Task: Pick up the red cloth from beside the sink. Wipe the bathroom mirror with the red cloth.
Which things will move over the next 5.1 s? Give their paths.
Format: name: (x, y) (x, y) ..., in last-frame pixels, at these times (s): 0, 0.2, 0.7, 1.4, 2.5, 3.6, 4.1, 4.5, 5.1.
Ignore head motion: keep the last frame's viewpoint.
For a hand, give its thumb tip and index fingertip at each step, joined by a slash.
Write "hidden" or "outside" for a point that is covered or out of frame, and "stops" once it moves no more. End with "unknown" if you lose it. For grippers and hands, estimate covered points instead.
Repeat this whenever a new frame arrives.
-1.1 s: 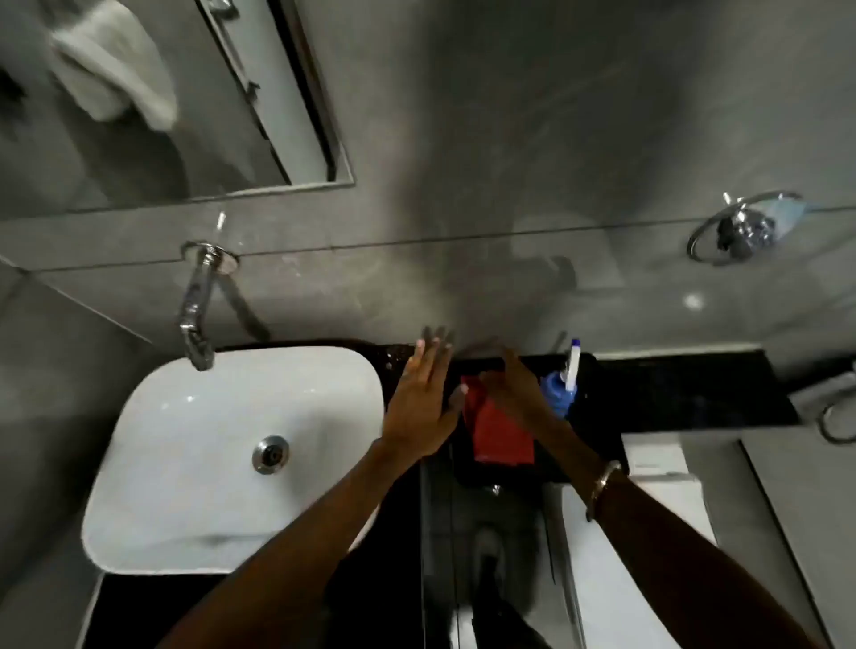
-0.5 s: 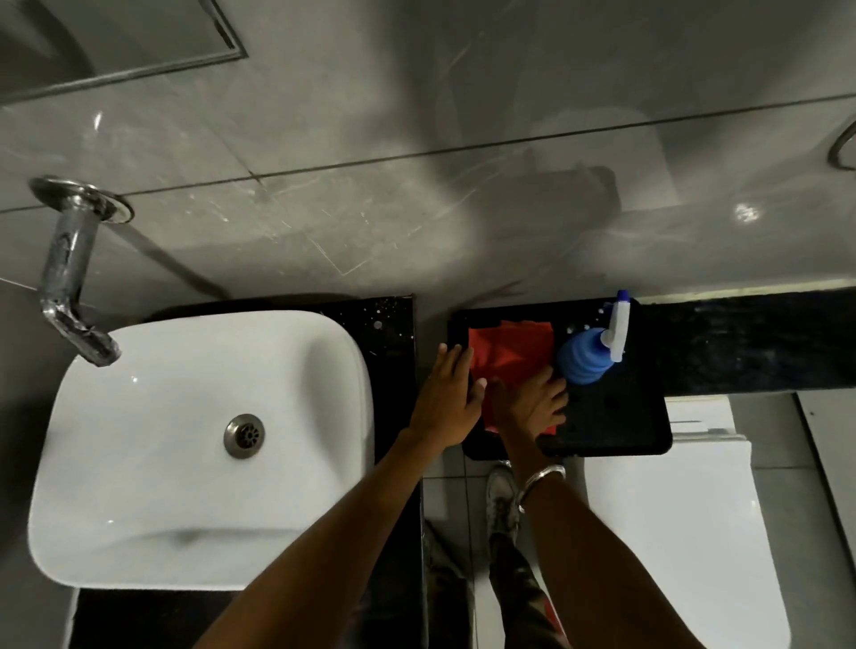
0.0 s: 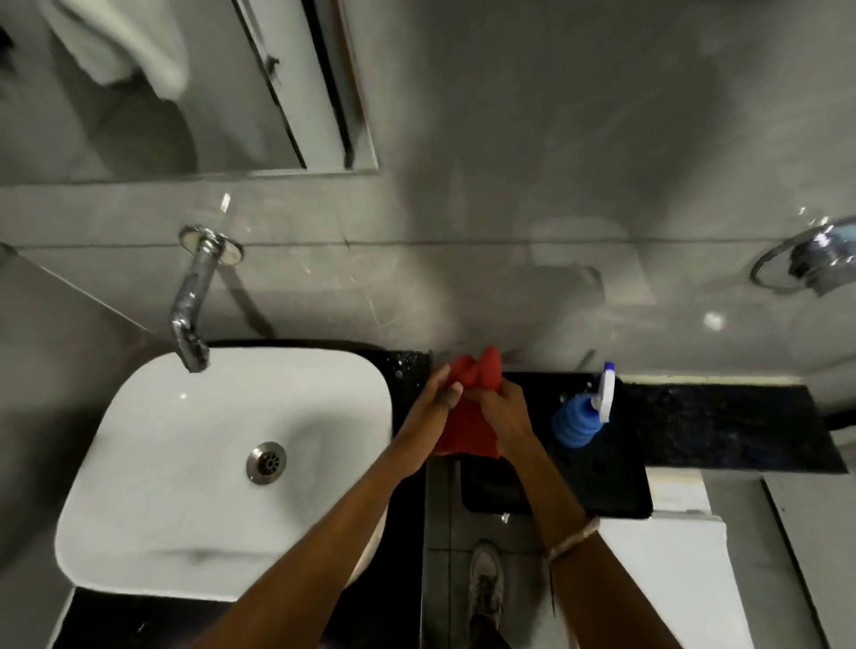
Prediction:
red cloth: (472, 405) (388, 344) hidden hidden hidden (228, 38) hidden hidden hidden
left hand: (458, 383)/(452, 363) (373, 304)/(377, 275) unknown
right hand: (467, 399)/(467, 393) (374, 342)/(362, 331) unknown

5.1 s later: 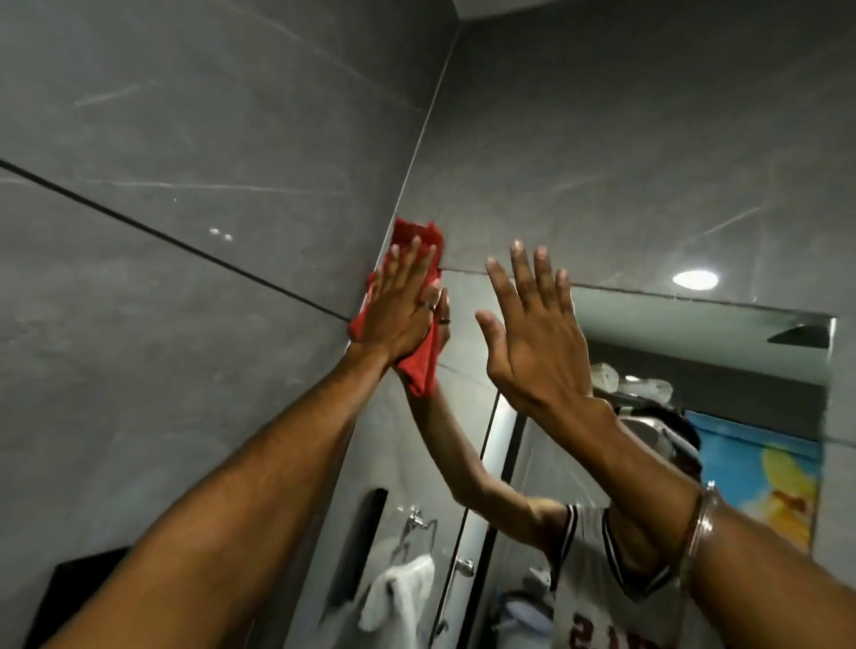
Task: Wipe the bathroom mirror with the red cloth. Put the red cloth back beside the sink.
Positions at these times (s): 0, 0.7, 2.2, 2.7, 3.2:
red cloth: (404, 305) outside outside outside hidden
left hand: (431, 281)/(421, 242) outside/(332, 591) outside outside unknown
right hand: (480, 311)/(496, 259) outside/(438, 576) outside outside unknown

